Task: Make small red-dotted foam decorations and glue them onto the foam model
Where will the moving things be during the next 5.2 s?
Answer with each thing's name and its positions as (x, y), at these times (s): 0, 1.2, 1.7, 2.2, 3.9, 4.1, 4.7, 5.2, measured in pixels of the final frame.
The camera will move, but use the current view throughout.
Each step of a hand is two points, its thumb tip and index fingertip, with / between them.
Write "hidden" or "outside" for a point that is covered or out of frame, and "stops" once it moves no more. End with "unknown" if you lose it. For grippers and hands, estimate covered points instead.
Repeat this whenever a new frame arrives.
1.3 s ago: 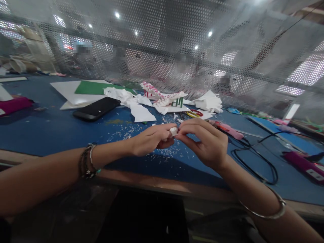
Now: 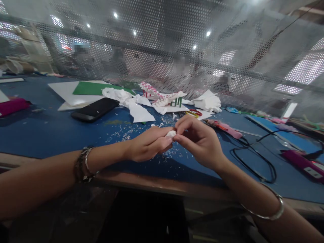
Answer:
small white foam wad: (171, 135) (172, 136) (176, 128) (175, 121) (173, 132) (172, 130) stops
pink hot glue gun: (225, 128) (225, 128) (225, 128) (225, 128) hidden (220, 124) (200, 117) (193, 119)
left hand: (173, 138)/(165, 148) (169, 140)/(172, 154) (176, 134)/(180, 135) (176, 125)/(179, 127) (171, 128)/(171, 132) (171, 128)/(167, 131) stops
right hand: (174, 137)/(179, 139) (175, 138)/(171, 134) (178, 129)/(175, 128) (180, 122)/(179, 123) unknown

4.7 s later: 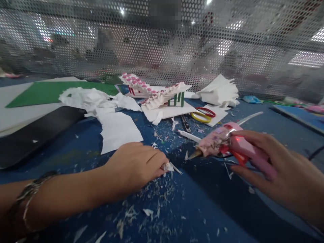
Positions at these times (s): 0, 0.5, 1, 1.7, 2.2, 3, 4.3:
small white foam wad: (169, 167) (169, 168) (169, 168) (170, 166) (175, 176) (178, 183) (179, 196)
pink hot glue gun: (228, 142) (213, 147) (211, 147) (242, 128) (254, 140) stops
left hand: (168, 166)/(162, 166) (167, 167)/(164, 167) (169, 168)/(163, 167) (173, 169)/(163, 165) (177, 181)/(159, 181) (176, 189)/(158, 193) (185, 206)/(160, 199)
right hand: (232, 165)/(230, 137) (222, 168)/(214, 148) (221, 166)/(212, 149) (239, 142)/(241, 127) (209, 188)/(232, 200) (190, 192)/(200, 199) (204, 184)/(201, 188)

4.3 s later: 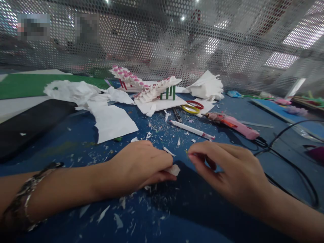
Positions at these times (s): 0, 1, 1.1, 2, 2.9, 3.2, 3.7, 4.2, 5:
small white foam wad: (173, 170) (172, 168) (170, 164) (171, 166) (173, 178) (174, 183) (174, 175) (176, 165) (173, 159)
left hand: (178, 176)/(157, 176) (176, 172)/(157, 173) (175, 168)/(157, 171) (174, 171)/(161, 172) (178, 183)/(162, 184) (176, 190)/(163, 187) (176, 177)/(165, 180) (175, 176)/(165, 176) (171, 162)/(166, 183)
right hand: (193, 156)/(191, 161) (201, 157)/(199, 169) (203, 156)/(203, 170) (193, 156)/(190, 159) (182, 179)/(173, 179) (183, 178)/(173, 185) (184, 183)/(174, 170) (180, 168)/(179, 166) (191, 154)/(183, 158)

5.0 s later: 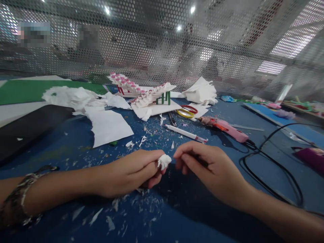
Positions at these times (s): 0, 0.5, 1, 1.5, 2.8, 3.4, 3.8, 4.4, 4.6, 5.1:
small white foam wad: (164, 161) (157, 155) (166, 167) (166, 170) (167, 179) (167, 180) (167, 186) (168, 182) (168, 183) (172, 186)
left hand: (162, 164)/(157, 184) (160, 150)/(147, 167) (164, 169)/(156, 186) (165, 169)/(154, 189) (167, 177)/(153, 191) (167, 180)/(154, 196) (166, 180)/(154, 199) (165, 182)/(156, 199) (164, 182)/(160, 199) (175, 187)/(163, 199)
right hand: (181, 156)/(173, 160) (177, 160)/(183, 168) (169, 179)/(164, 160) (169, 177)/(166, 172) (165, 186)/(166, 182) (164, 193)/(167, 182) (167, 190)/(168, 188) (166, 201)/(167, 183) (168, 197)/(167, 186) (170, 193)/(168, 188)

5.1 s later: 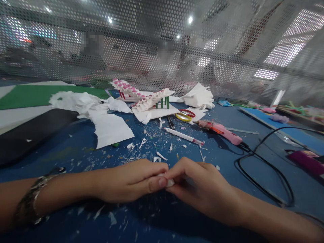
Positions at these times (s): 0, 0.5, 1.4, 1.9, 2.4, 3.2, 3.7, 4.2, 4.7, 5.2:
small white foam wad: (169, 182) (170, 182) (168, 185) (163, 168) (155, 132) (159, 139) (116, 82) (126, 97) (137, 163) (136, 154)
red and yellow scissors: (184, 115) (184, 115) (183, 116) (190, 121) (210, 134) (185, 163) (189, 150) (181, 152) stops
white marker with red tip: (184, 136) (184, 136) (184, 136) (184, 136) (184, 136) (184, 136) (184, 136) (182, 134) (179, 106) (189, 157)
left hand: (172, 183)/(161, 195) (169, 184)/(161, 193) (166, 189)/(156, 193) (163, 175)/(155, 184) (156, 132)/(157, 149) (157, 143)/(154, 160) (120, 88)/(120, 97) (126, 102)/(110, 111) (140, 164)/(122, 170) (140, 151)/(123, 160)
right hand: (168, 189)/(166, 184) (168, 190)/(163, 182) (180, 117)/(180, 115) unknown

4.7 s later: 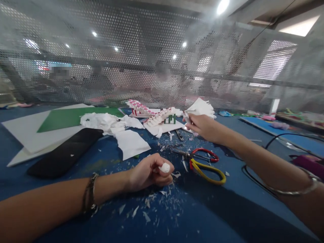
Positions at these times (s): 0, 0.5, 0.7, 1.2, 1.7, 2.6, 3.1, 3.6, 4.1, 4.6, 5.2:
small white foam wad: (165, 167) (163, 161) (165, 161) (181, 167) (182, 166) (178, 159) (176, 156) (175, 155) (176, 155) (176, 157) (176, 159)
white marker with red tip: (188, 122) (199, 160) (212, 158) (218, 149) (215, 155) (211, 159) (209, 166) (205, 168) (206, 168) (207, 170) (207, 166)
left hand: (167, 168)/(155, 173) (165, 158)/(153, 166) (171, 150)/(158, 169) (179, 168)/(177, 181) (180, 166)/(185, 172) (177, 161)/(186, 160) (179, 160)/(185, 165) (178, 155)/(177, 166) (178, 155)/(178, 166) (178, 155)/(180, 163) (175, 157)/(180, 164)
right hand: (186, 126)/(186, 127) (201, 146)/(196, 141) (196, 152)/(203, 149) (217, 152)/(208, 159) (203, 164)/(200, 166) (201, 168)/(196, 173) (211, 181)/(190, 171) (202, 174)/(185, 168) (202, 177)/(184, 167) (206, 186)/(187, 172) (211, 185)/(190, 171)

